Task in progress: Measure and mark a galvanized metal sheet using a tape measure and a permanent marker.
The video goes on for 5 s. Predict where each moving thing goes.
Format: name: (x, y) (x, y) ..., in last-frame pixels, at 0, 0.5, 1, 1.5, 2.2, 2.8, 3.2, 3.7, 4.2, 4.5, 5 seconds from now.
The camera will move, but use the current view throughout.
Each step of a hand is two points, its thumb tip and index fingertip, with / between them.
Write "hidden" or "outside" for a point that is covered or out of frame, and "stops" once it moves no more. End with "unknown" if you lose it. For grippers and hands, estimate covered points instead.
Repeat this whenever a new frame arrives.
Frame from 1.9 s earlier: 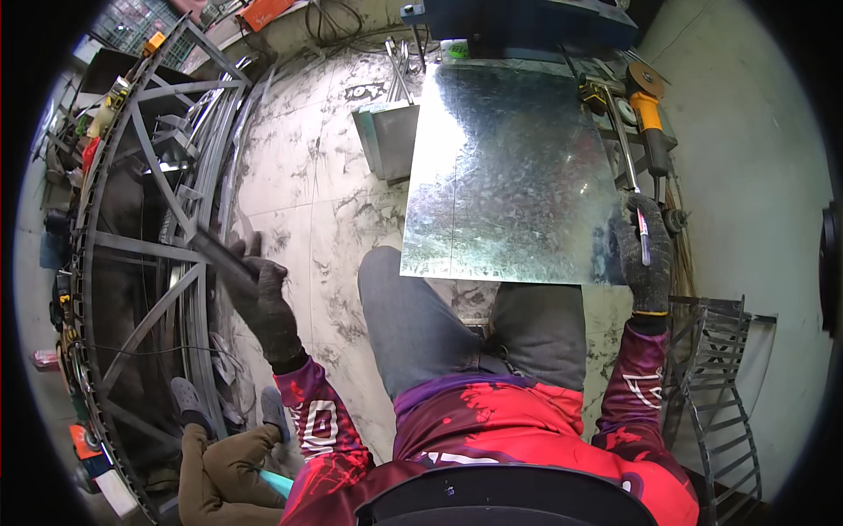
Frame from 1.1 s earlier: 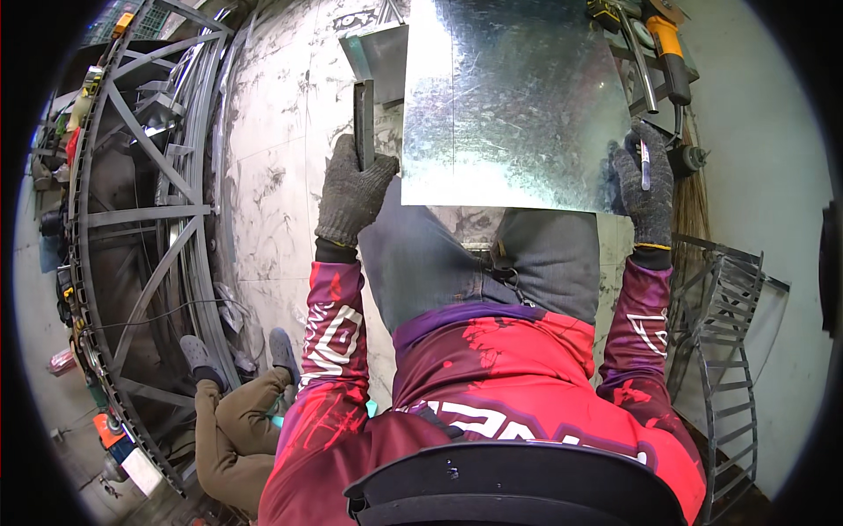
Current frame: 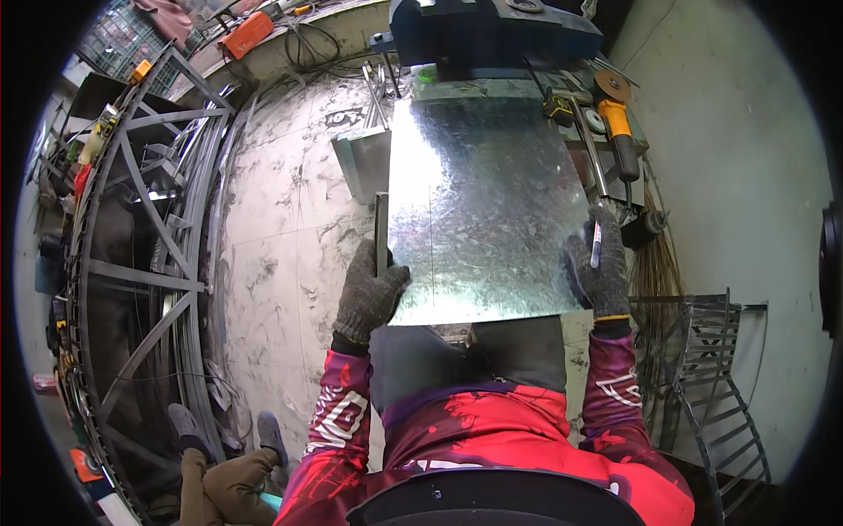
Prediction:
galvanized metal sheet: (485, 210) (493, 236) (488, 222) (467, 235) (471, 285) (473, 295) (474, 296) (472, 290) (472, 290) (472, 290) (478, 302)
try square with black handle: (382, 233) (409, 290) (507, 332) (321, 223) (268, 251) (505, 90) (513, 99) stops
white permanent marker: (595, 243) (615, 272) (604, 190) (578, 171) (579, 208) (526, 271) (536, 257) (577, 253) (540, 211) (583, 198) (659, 248)
yellow and black tape measure: (560, 109) (560, 109) (560, 109) (560, 109) (560, 109) (560, 109) (568, 109) (548, 125) (498, 204) (531, 184) (628, 240)
left hand: (398, 269)/(388, 264) (423, 328)/(402, 314) (486, 358)/(466, 332) (334, 253)/(316, 251) (306, 271)/(280, 256) (517, 107)/(500, 86) (553, 131)/(540, 113) (555, 154)/(549, 126) (499, 221)/(496, 192) (419, 175)/(417, 166) (353, 229)/(346, 217)
right hand: (572, 241)/(592, 210) (595, 268)/(611, 243) (587, 189)/(592, 170) (562, 166)/(561, 144) (564, 199)/(573, 166) (517, 271)/(513, 238) (513, 271)/(513, 233) (552, 242)/(584, 209) (494, 223)/(506, 194) (554, 196)/(581, 176) (638, 231)/(642, 228)

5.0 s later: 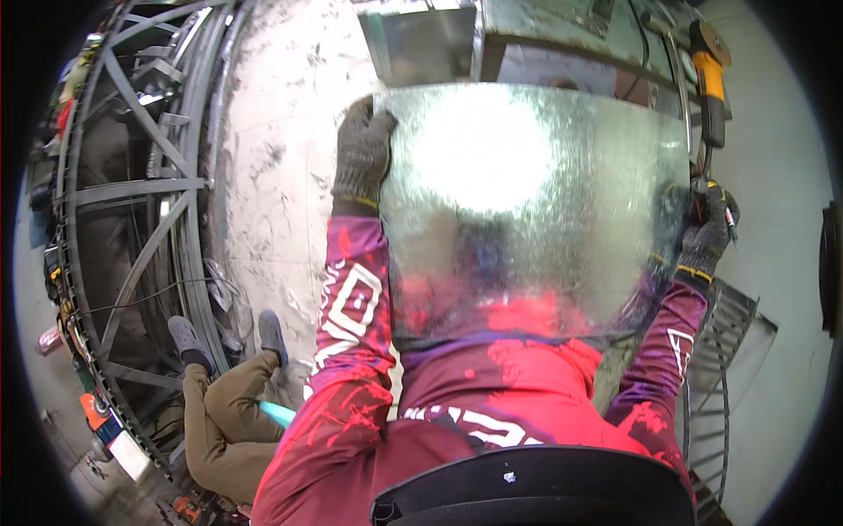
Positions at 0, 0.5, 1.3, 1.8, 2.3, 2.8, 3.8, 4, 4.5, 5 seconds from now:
galvanized metal sheet: (527, 210) (534, 201) (536, 211) (544, 207) stops
white permanent marker: (728, 220) (730, 212) (731, 195) (712, 117) (559, 69) (546, 82) (515, 103) (516, 103) (590, 99) (588, 97)
yellow and black tape measure: (706, 197) (712, 188) (705, 178) (678, 92) (515, 63) (505, 76) (495, 87) (496, 89) (573, 87) (574, 88)
left hand: (394, 105)/(386, 91) (454, 53)/(461, 42) (384, 36)/(382, 31) (383, 70)/(407, 79) (492, 77)/(482, 57) (487, 84)/(485, 64) (488, 92)/(484, 69) (491, 95)/(491, 71) (415, 97)/(417, 96) (427, 104)/(424, 99)
right hand: (714, 192)/(717, 191) (709, 191)/(725, 189) (706, 171)/(721, 170) (673, 97)/(695, 84) (503, 95)/(516, 58) (488, 104)/(513, 61) (497, 109)/(482, 79) (502, 106)/(488, 82) (577, 102)/(566, 71) (571, 106)/(572, 70)

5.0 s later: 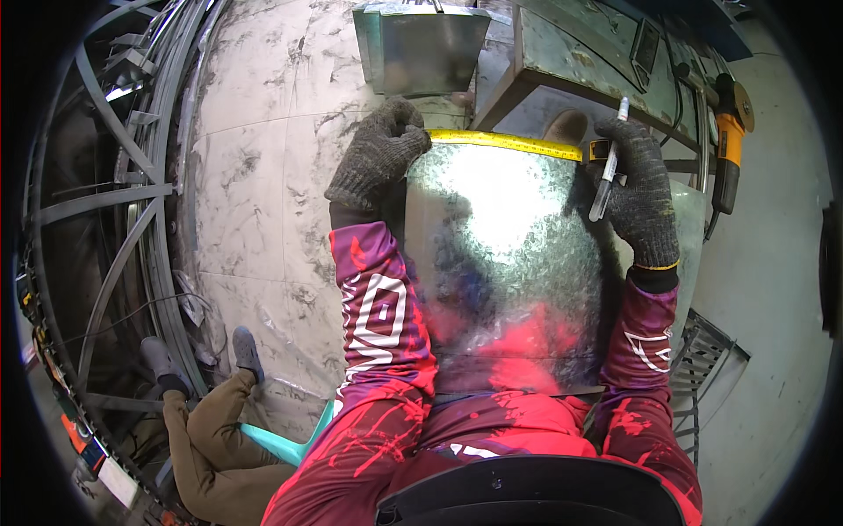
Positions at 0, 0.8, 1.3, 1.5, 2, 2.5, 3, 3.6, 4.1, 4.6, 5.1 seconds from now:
white permanent marker: (611, 160) (629, 174) (636, 168) (626, 166) (628, 172) (579, 148) (566, 161) (558, 174) (560, 179) (556, 187) (581, 180)
yellow and black tape measure: (599, 151) (599, 155) (605, 157) (604, 155) (611, 156) (623, 161) stops
left hand: (420, 137)/(416, 130) (426, 136)/(426, 133) (431, 136)/(432, 133) (429, 136)/(431, 133) (433, 132)/(434, 130) (437, 134)/(437, 130) (442, 140)/(436, 137) (451, 136)/(451, 137) (462, 142)/(456, 139) (461, 138)/(457, 141) (463, 139)/(461, 143)
right hand: (589, 167)/(599, 127) (593, 170)/(615, 141) (596, 146)/(616, 129) (598, 146)/(614, 137) (591, 153)/(619, 136) (566, 121)/(522, 109) (503, 148)/(515, 138) (494, 161)/(508, 143) (489, 163)/(511, 155) (490, 170)/(510, 159) (514, 169)/(524, 158)

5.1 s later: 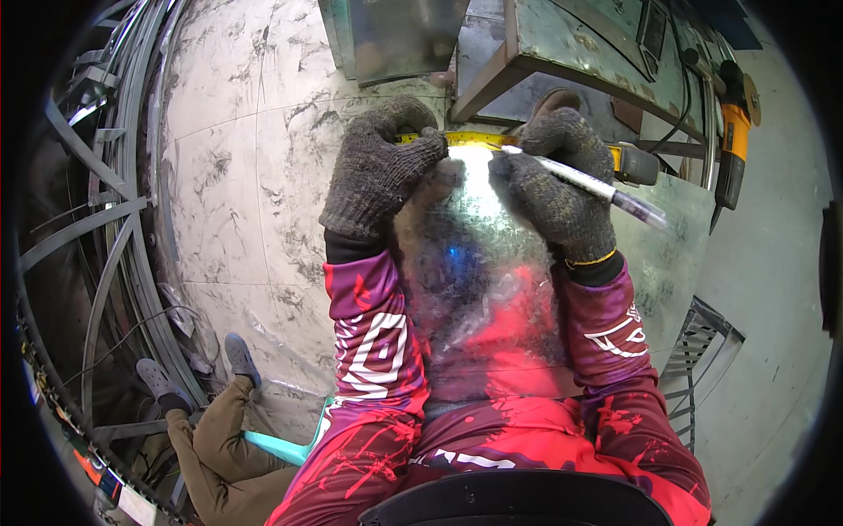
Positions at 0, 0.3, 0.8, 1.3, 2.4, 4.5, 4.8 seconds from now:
white permanent marker: (580, 181) (583, 184) (622, 241) (636, 199) (576, 187) (539, 207) (539, 206)
right hand: (502, 168)/(514, 157) (509, 160)/(527, 151) (570, 167)/(585, 143) (605, 169)/(627, 139) (513, 159)/(514, 135) (471, 191)/(483, 157) (471, 190)/(485, 154)

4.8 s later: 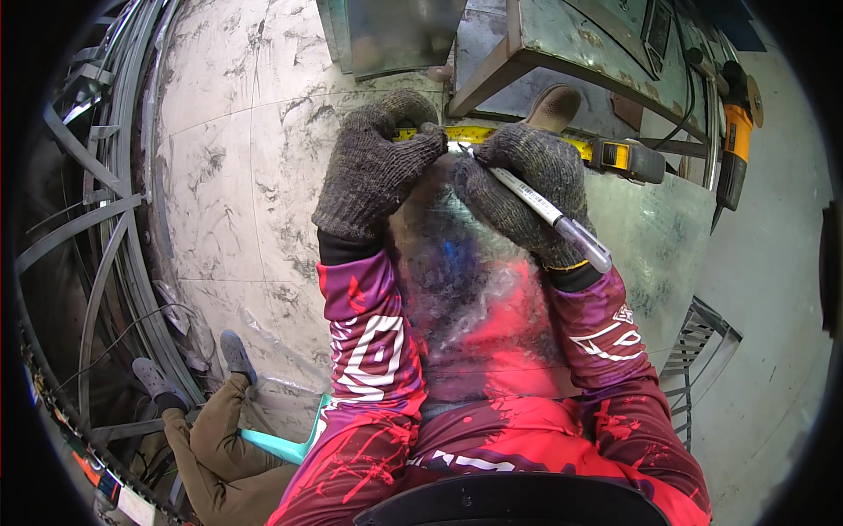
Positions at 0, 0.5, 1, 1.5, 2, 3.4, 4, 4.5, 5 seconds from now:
white permanent marker: (536, 203) (539, 205) (536, 206) (538, 206) (537, 206) (596, 208) (601, 208) (608, 214) (609, 222)
yellow and black tape measure: (632, 159) (632, 159) (632, 159) (632, 159) (632, 159) (592, 169) (593, 169) (596, 173) (600, 178)
right hand: (466, 186)/(481, 149) (467, 187)/(481, 154) (465, 183)/(477, 157) (465, 189)/(477, 157) (466, 186)/(476, 156) (567, 172)/(613, 150) (569, 175)/(611, 149) (576, 175)/(624, 148) (577, 183)/(624, 154)

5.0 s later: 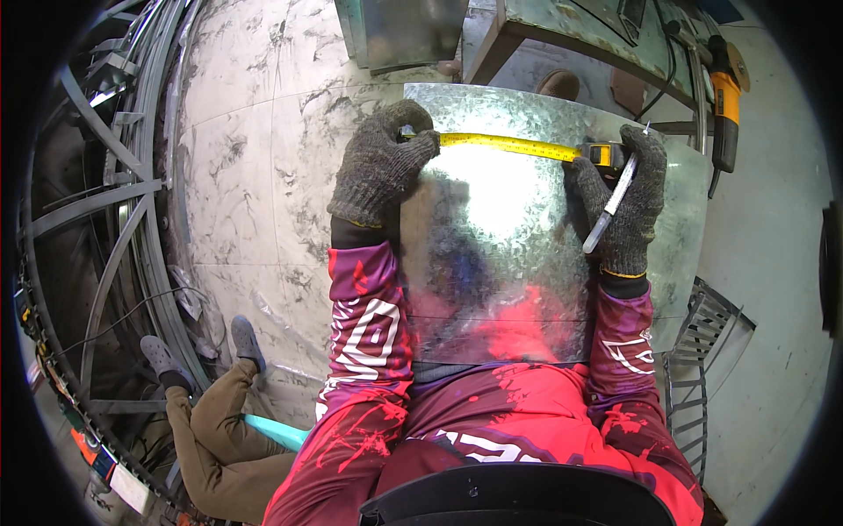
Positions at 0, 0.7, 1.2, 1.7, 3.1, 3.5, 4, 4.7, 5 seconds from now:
white permanent marker: (615, 197) (557, 168) (547, 205) (553, 196) (544, 209) (539, 214) (536, 221) stops
left hand: (435, 140)/(427, 133) (433, 142)/(425, 139) (450, 157)/(433, 147) (418, 139)/(417, 119) (420, 154)/(420, 149) (422, 160)/(420, 150) (422, 167)/(416, 155) stops
right hand: (583, 161)/(626, 130) (485, 149)/(499, 138) (480, 186)/(501, 171) (492, 177)/(509, 162) (484, 190)/(501, 173) (481, 195)/(494, 179) (476, 197)/(489, 183) stops

